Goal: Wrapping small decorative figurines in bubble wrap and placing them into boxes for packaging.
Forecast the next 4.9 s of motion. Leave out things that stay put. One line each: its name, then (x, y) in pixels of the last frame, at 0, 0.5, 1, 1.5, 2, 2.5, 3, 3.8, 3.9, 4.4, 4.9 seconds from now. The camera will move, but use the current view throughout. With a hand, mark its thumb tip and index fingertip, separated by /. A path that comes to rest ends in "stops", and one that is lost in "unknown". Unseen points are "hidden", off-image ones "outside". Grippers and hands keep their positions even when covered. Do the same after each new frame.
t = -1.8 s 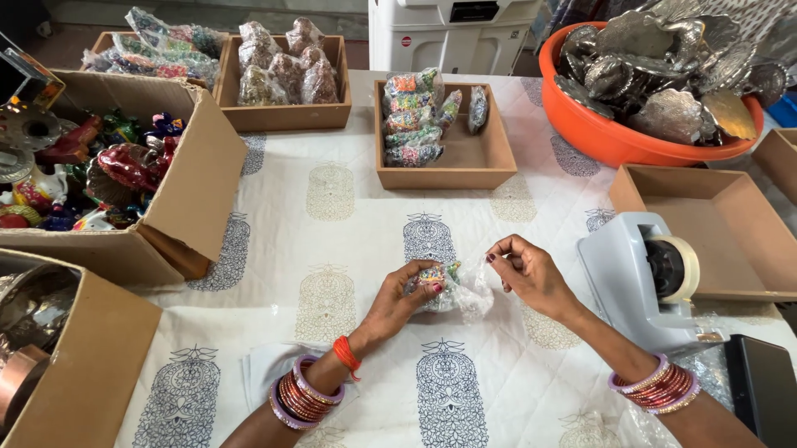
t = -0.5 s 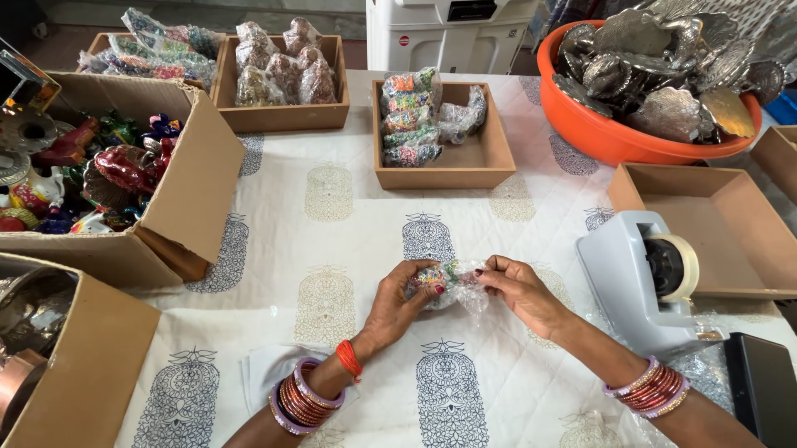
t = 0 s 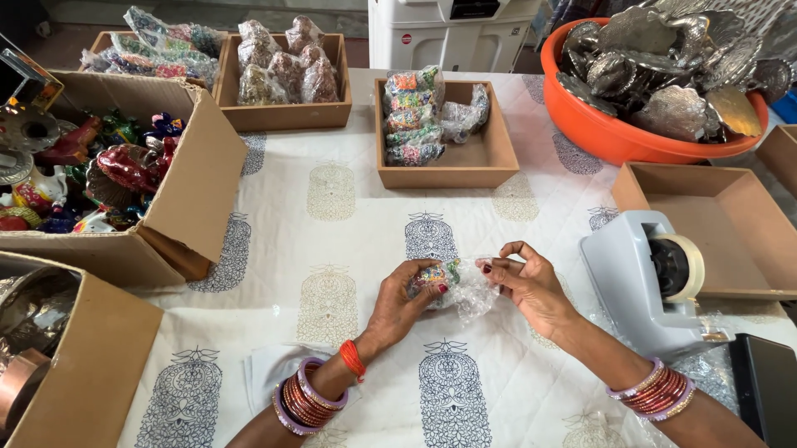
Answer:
left hand: (443, 288)/(440, 267) (446, 290)/(443, 268) (449, 295)/(445, 272) (448, 298)/(446, 274) (437, 285)/(432, 264) (449, 301)/(447, 274) (448, 297)/(444, 273) (446, 300)/(442, 269) (447, 298)/(440, 266) (444, 300)/(441, 274) (434, 302)/(444, 272)
right hand: (493, 271)/(501, 256) (499, 273)/(514, 260) (504, 282)/(527, 270) (505, 293)/(524, 290) (476, 335)/(500, 253) (483, 296)/(479, 250) (468, 313)/(477, 244) (461, 295)/(470, 282) (458, 297)/(467, 284) (454, 313)/(454, 292) (469, 301)/(457, 273)

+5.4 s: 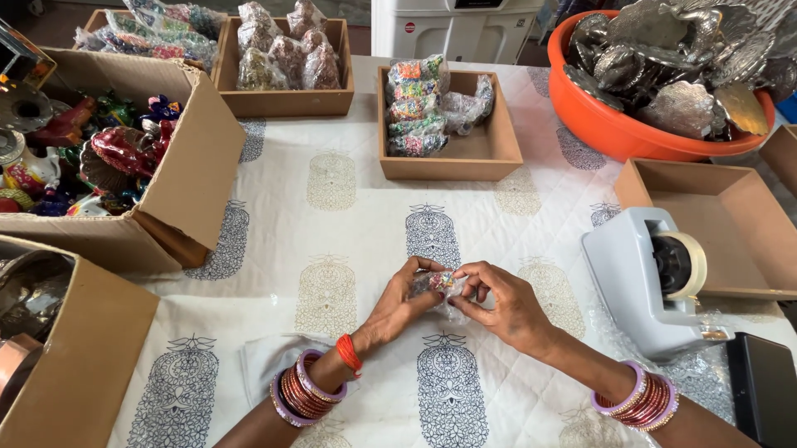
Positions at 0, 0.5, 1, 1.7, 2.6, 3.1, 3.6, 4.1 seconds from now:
colorful elephant figurine in bubble wrap: (442, 286) (450, 287) (451, 272) (449, 273) (451, 288) (439, 290) (429, 285) (435, 291)
left hand: (441, 299)/(439, 269) (451, 319)/(452, 266) (454, 305)/(437, 252) (450, 296)/(444, 280) (454, 305)/(456, 269) (445, 298)/(449, 269) (440, 290)/(439, 267) (437, 281)/(437, 263)
right hand: (454, 303)/(457, 274) (454, 298)/(461, 254) (468, 280)/(467, 259) (461, 291)/(463, 242) (466, 278)/(461, 265) (453, 287)/(442, 274) (459, 300)/(441, 278) (461, 304)/(448, 274)

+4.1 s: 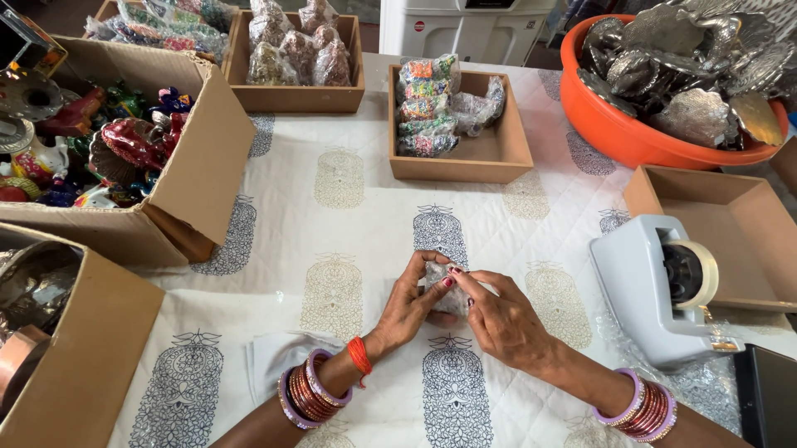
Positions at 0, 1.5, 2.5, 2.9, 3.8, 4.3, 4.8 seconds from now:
colorful elephant figurine in bubble wrap: (446, 290) (454, 292) (455, 300) (453, 300) (459, 296) (462, 294) (451, 286)
strip of clear tape: hidden (718, 324) (732, 341) (716, 347) (709, 349) (686, 357) (685, 360)
left hand: (447, 280)/(447, 262) (452, 281)/(452, 265) (453, 287)/(456, 275) (454, 286)/(458, 278) (456, 283)/(460, 275) (460, 281)/(463, 272) (448, 273)/(445, 262)
right hand: (471, 303)/(460, 273) (744, 336)/(718, 323) (758, 355)/(738, 353) (735, 367)/(713, 368) (731, 359)/(708, 357) (699, 364)/(682, 360) (703, 383)/(687, 371)

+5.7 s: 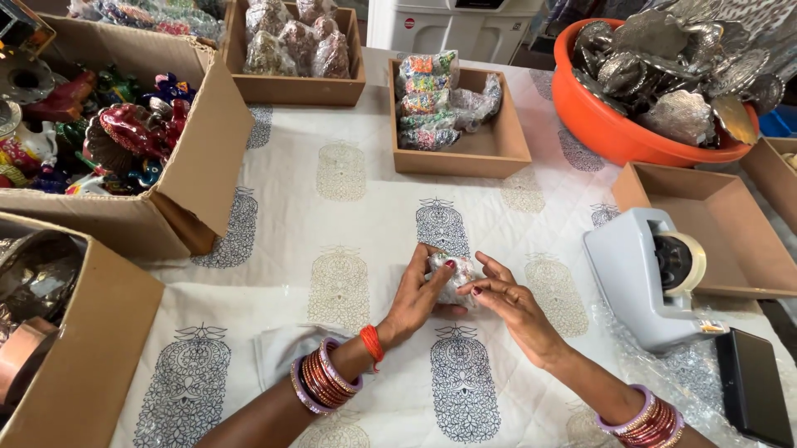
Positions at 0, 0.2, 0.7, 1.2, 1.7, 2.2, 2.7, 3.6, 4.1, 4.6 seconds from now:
left hand: (451, 266)/(446, 260) (450, 266)/(446, 260) (452, 266)/(449, 263) (452, 268)/(450, 262) (456, 273)/(457, 266) (458, 277)/(463, 269) (459, 278)/(463, 270) (446, 281)/(465, 258) (439, 258)/(453, 248) (457, 279)/(456, 266)
right hand: (480, 296)/(463, 294) (477, 294)/(460, 292) (468, 298)/(462, 286) (464, 294)/(464, 281) (464, 291)/(468, 282) (470, 285)/(476, 274) (471, 279)/(469, 268) (490, 315)/(467, 271) (490, 292)/(473, 262) (479, 294)/(469, 271)

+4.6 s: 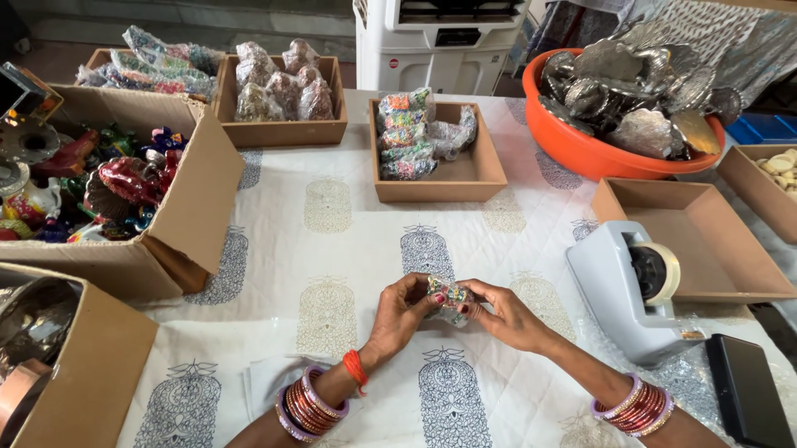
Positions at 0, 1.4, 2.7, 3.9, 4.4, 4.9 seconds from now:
right hand: (461, 310)/(450, 289) (471, 131)/(456, 115) (459, 153)/(455, 138) (450, 146)/(444, 113) (435, 148)/(438, 121) (479, 127)/(478, 103)

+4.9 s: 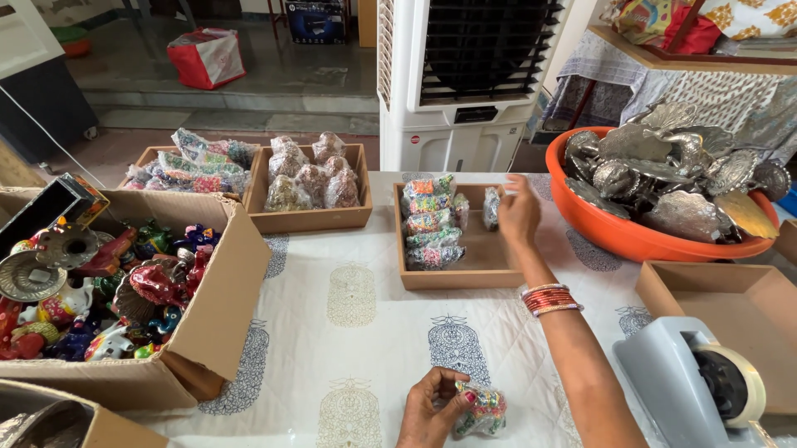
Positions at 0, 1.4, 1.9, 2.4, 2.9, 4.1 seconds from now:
colorful elephant figurine in bubble wrap: (479, 411) (478, 411) (468, 387) (461, 375) (452, 365) (501, 205)
small wrapped blue-gray figurine: (491, 208) (472, 208) (481, 208) stops
left hand: (470, 397)/(465, 384) (471, 398)/(466, 384) (454, 376)/(448, 365) (441, 364)/(437, 354) (433, 364)/(425, 347) (436, 364)/(442, 367)
right hand: (502, 202)/(500, 179) (482, 203)/(484, 194) (493, 207)/(488, 191) (503, 198)/(499, 187) (454, 377)/(430, 336) (495, 199)/(507, 188)

